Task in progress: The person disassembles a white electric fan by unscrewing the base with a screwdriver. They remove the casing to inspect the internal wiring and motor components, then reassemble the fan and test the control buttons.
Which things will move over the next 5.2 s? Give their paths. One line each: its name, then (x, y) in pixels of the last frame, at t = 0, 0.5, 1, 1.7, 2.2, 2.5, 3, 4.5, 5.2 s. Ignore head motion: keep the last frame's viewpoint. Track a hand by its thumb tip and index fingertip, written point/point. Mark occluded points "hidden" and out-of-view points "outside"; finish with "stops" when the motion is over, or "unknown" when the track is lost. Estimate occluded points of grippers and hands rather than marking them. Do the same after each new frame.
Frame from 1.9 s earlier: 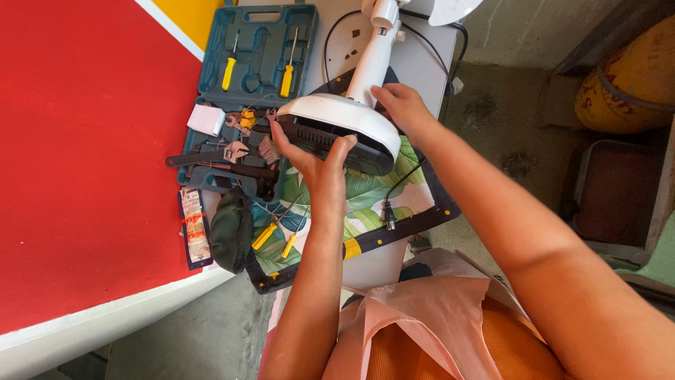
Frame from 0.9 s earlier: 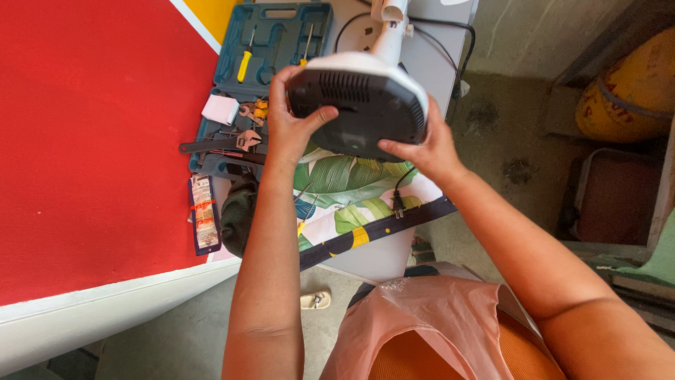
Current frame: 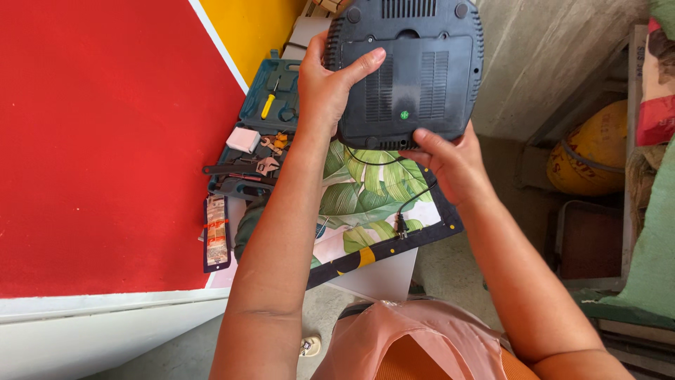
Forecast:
white electric fan with black base: (403, 72) (417, 77) (429, 68) (409, 101) (408, 107) (405, 109) (403, 111) (397, 116) (396, 116)
yellow-handled screwdriver: (308, 244) (308, 244) (308, 244) (308, 244) (302, 234) (319, 216) (350, 202) (359, 180) (361, 175)
left hand: (380, 57)/(348, 32) (397, 56)/(369, 22) (409, 91)/(346, 28) (316, 153)/(296, 138) (315, 238)/(309, 235) (339, 202)/(328, 195) (363, 198)/(355, 186) (366, 177)/(354, 199) (358, 195)/(356, 187)
right hand: (421, 129)/(436, 100) (447, 111)/(446, 94) (453, 106)/(442, 99) (416, 139)/(424, 121) (409, 147)/(421, 135) (402, 147)/(414, 132) (400, 148)/(414, 130) (394, 156)/(395, 143) (393, 160)/(394, 146)

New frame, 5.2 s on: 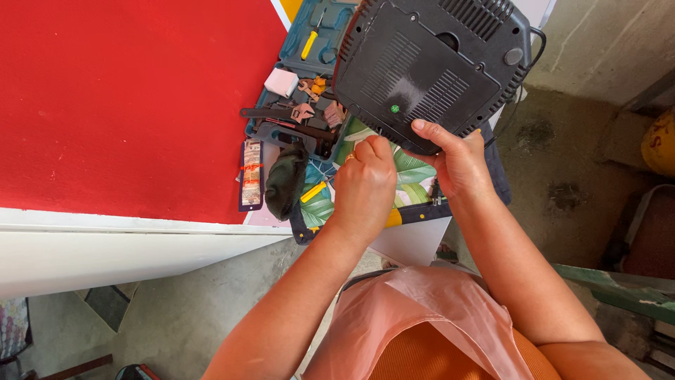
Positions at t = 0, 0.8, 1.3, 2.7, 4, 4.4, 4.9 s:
left hand: (377, 158)/(375, 150) (388, 153)/(374, 165) (386, 148)/(369, 155) (381, 163)/(371, 168) (392, 148)/(366, 168) (373, 163)/(370, 159) (384, 148)/(371, 162)

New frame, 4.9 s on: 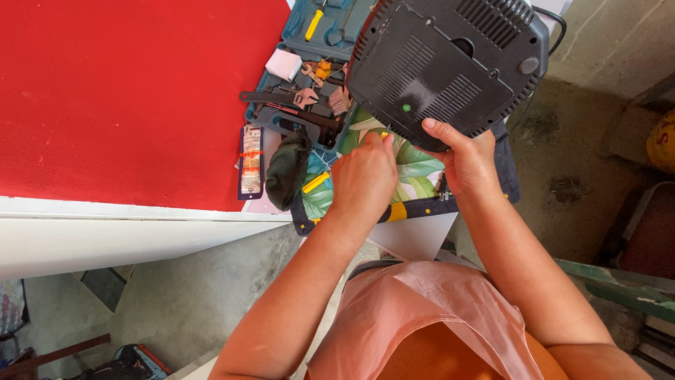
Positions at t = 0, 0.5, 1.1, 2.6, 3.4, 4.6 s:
yellow-handled screwdriver: (384, 135) (384, 136) hidden (363, 166) (360, 182) (389, 132)
left hand: (392, 139)/(377, 153) (399, 134)/(386, 128) (383, 145)/(378, 141) (367, 175)/(354, 178) (359, 189)/(371, 181) (395, 142)/(385, 133)

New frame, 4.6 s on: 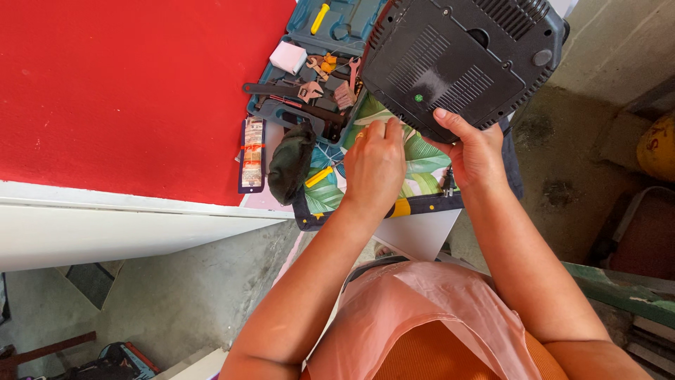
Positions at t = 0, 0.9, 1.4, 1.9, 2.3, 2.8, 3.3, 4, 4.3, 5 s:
white electric fan with black base: (460, 63) (458, 69) (462, 66) (452, 74) (411, 106) (378, 109) (413, 98) (399, 97) (398, 100) (407, 100)
yellow-handled screwdriver: (397, 122) (394, 133) (398, 128) (390, 135) (373, 159) (373, 159) (368, 137) (365, 137) (368, 139) (369, 141)
left hand: (403, 132)/(393, 124) (399, 139)/(391, 150) (401, 138)/(392, 135) (394, 143)/(385, 154) (376, 165)/(370, 172) (376, 165)/(370, 169) (367, 144)/(366, 143) (364, 141)/(365, 146) (362, 144)/(378, 155) (371, 156)/(363, 144)
right hand: (441, 113)/(454, 94) (440, 118)/(450, 101) (442, 117)/(453, 100) (434, 126)/(445, 104) (421, 153)/(430, 132) (378, 116)/(378, 62) (435, 112)/(462, 73) (414, 127)/(373, 80) (405, 135)/(383, 83) (386, 129)/(379, 85)

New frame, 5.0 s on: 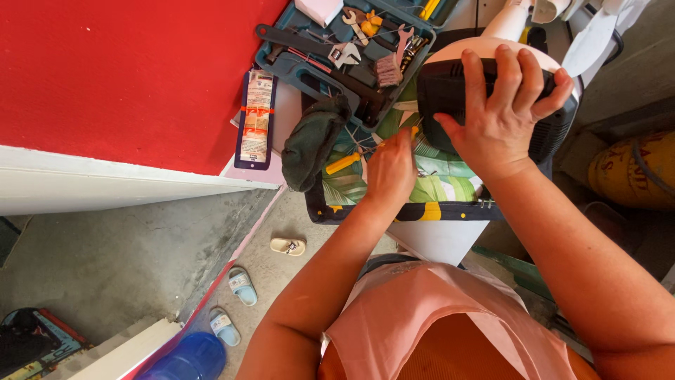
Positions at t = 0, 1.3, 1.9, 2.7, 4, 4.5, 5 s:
left hand: (413, 149)/(407, 133) (412, 135)/(409, 148) (416, 135)/(419, 146) (414, 140)/(405, 133) (398, 130)/(403, 144) (414, 138)/(409, 137) (414, 133)/(414, 139)

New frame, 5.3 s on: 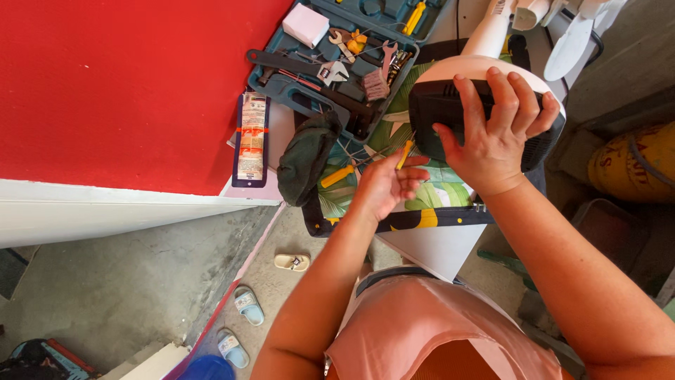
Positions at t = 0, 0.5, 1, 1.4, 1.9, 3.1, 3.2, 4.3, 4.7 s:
yellow-handled screwdriver: (408, 147) (410, 147) (412, 143) (411, 143) (394, 168) (410, 146) (411, 146) (412, 140) (412, 140)
left hand: (399, 150)/(409, 155) (405, 143)/(419, 150) (412, 144)/(421, 156) (411, 143)/(419, 157) (394, 173)/(400, 178) (414, 148)/(422, 156) (412, 147)/(419, 155) (411, 149)/(406, 149) (412, 149)/(407, 151)

